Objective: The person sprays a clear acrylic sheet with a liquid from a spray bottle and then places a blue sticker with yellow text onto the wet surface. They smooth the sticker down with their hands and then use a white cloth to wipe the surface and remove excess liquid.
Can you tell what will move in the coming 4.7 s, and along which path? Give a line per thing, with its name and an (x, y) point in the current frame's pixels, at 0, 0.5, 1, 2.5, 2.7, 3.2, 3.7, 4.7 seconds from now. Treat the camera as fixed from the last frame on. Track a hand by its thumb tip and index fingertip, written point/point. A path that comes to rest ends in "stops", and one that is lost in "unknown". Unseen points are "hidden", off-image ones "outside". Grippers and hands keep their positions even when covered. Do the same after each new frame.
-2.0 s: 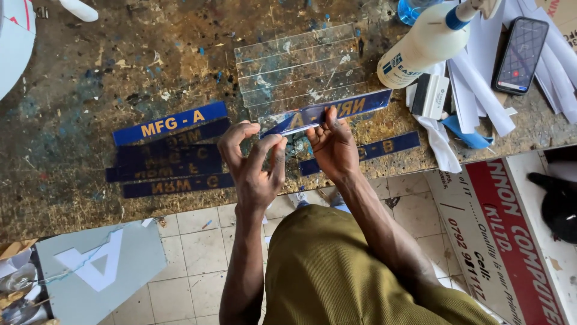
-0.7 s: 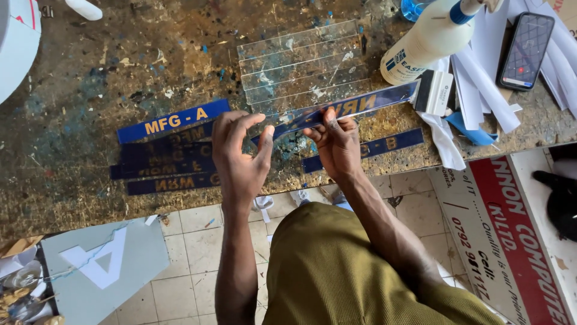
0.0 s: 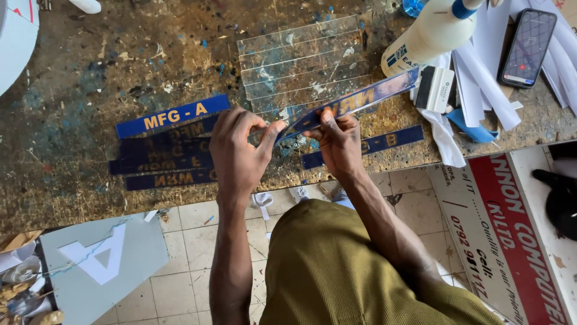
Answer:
clear acrylic strip with blue NRW - A sticker: (347, 105) (337, 111) (344, 118) (344, 128) (344, 130) (342, 125) (359, 105) (332, 103)
left hand: (283, 121)/(263, 133) (224, 112)/(221, 132) (226, 128)/(213, 139) (284, 140)/(290, 141) (284, 142)/(289, 140) (291, 148)/(290, 140) (285, 160)/(268, 132) (301, 151)/(302, 137)
right hand: (327, 114)/(320, 115) (332, 118)/(325, 122) (341, 120)/(330, 114) (318, 133)/(319, 128) (316, 135)/(318, 131) (328, 126)/(327, 121) (348, 110)/(342, 100) (339, 105)/(333, 98)

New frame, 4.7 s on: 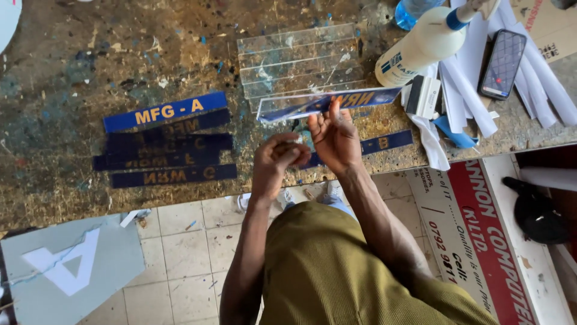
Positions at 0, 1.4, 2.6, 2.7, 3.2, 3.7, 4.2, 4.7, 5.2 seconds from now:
clear acrylic strip with blue NRW - A sticker: (329, 104) (325, 101) (306, 110) (307, 110) (309, 110) (308, 114) (305, 115) (309, 115) (315, 111)
left hand: (300, 149)/(300, 136) (296, 113)/(284, 105) (284, 123)/(269, 117) (279, 125)/(267, 116) (267, 125)/(264, 117) (293, 116)/(282, 116) (291, 115)/(279, 114) (290, 120)/(279, 115) (275, 130)/(268, 114)
right hand: (336, 106)/(330, 99) (314, 109)/(313, 111) (313, 110)/(306, 108) (313, 110)/(307, 108) (314, 113)/(309, 115) (311, 117)/(306, 117) (310, 118)/(305, 118) (315, 115)/(311, 114) (322, 111)/(318, 108)

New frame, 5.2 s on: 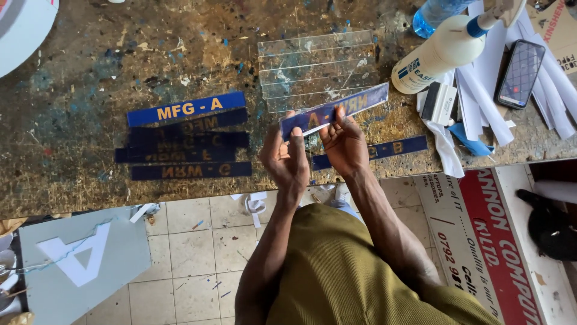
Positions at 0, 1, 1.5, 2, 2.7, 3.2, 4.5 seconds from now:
clear acrylic strip with blue NRW - A sticker: (334, 111) (334, 112) (332, 113) (330, 108) (323, 110) (324, 110) (335, 119)
left hand: (297, 127)/(291, 111) (283, 134)/(286, 122) (295, 131)/(295, 137) (277, 124)/(283, 136) (274, 123)/(284, 135) (273, 125)/(280, 137) (279, 129)/(277, 126)
right hand: (340, 113)/(336, 110) (337, 115)/(332, 114) (337, 116)/(331, 118) (335, 112)/(330, 113) (330, 113)/(328, 117) (329, 116)/(324, 116) (347, 124)/(338, 131)

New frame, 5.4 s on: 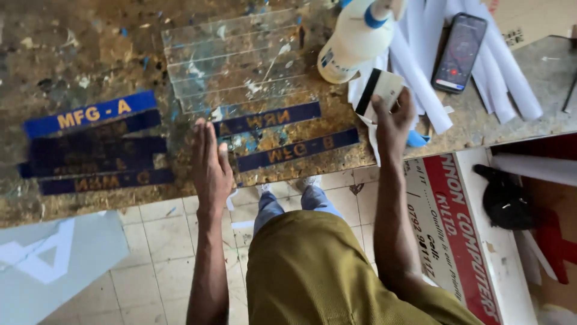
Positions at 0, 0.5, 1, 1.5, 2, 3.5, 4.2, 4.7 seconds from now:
clear acrylic strip with blue NRW - A sticker: (263, 119) (260, 118) (263, 119) (266, 120) (267, 121) (247, 122) (258, 118) (258, 120)
white squeegee card with black edge: (380, 95) (227, 128) (276, 113) (253, 111) (336, 107) (315, 114) (214, 119) (212, 125)
left hand: (224, 144)/(211, 122) (222, 152)/(213, 128) (221, 150)/(214, 127) (225, 148)/(217, 125) (225, 154)/(217, 130) (199, 131)/(193, 124) (198, 128)/(189, 122) (194, 126)/(189, 129)
right hand: (370, 100)/(389, 84) (220, 131)/(226, 108) (264, 109)/(272, 94) (256, 109)/(264, 102) (330, 100)/(342, 89) (301, 98)/(323, 85) (200, 114)/(215, 104) (202, 120)/(208, 109)

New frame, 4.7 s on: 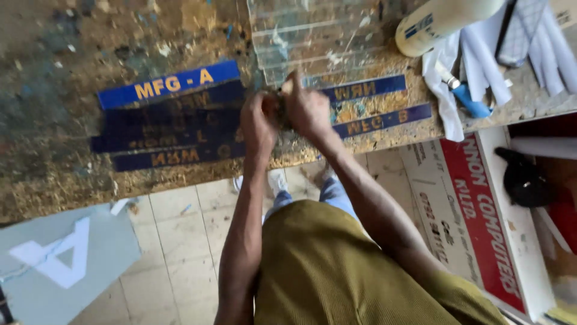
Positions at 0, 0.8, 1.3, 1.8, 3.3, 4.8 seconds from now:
white squeegee card with black edge: (288, 101) (313, 150) (394, 85) (291, 96) (322, 92) (286, 104)
left hand: (276, 101)/(273, 102) (252, 81)/(266, 93) (282, 110)/(287, 98) (278, 110)/(282, 96) (283, 120)/(287, 106) (278, 134)/(278, 115)
right hand: (279, 96)/(287, 84) (318, 127)/(323, 107) (381, 69)/(401, 58) (279, 92)/(290, 77) (311, 87)/(322, 75) (276, 104)/(283, 93)

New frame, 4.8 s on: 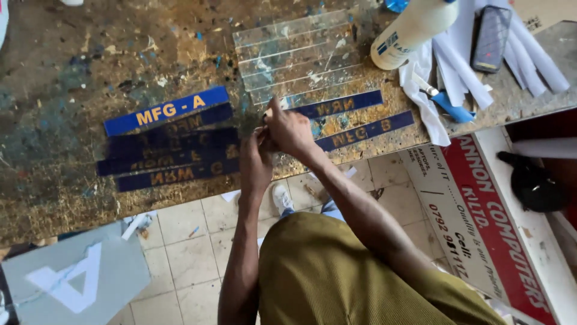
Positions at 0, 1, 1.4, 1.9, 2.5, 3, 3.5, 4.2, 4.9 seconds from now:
clear acrylic strip with blue NRW - A sticker: (325, 108) (337, 104) (345, 99) (335, 108) (335, 101) (340, 102) (343, 103) (346, 119) (328, 117)
white squeegee card with black edge: (273, 119) (320, 103) (388, 88) (303, 108) (366, 87) (406, 90) (409, 93) (324, 149) (377, 128)
left hand: (266, 147)/(264, 129) (281, 91)/(283, 63) (284, 79)/(284, 55) (290, 97)/(281, 64) (281, 96)/(284, 58) (281, 93)/(284, 59) (284, 84)/(282, 56) (257, 110)/(264, 129) (282, 137)/(270, 131)
right hand: (263, 120)/(270, 110) (312, 98)/(319, 88) (383, 76)/(391, 69) (302, 110)/(308, 90) (357, 90)/(367, 75) (399, 80)/(410, 72) (411, 78)/(418, 74) (312, 134)/(305, 129) (366, 123)/(378, 110)

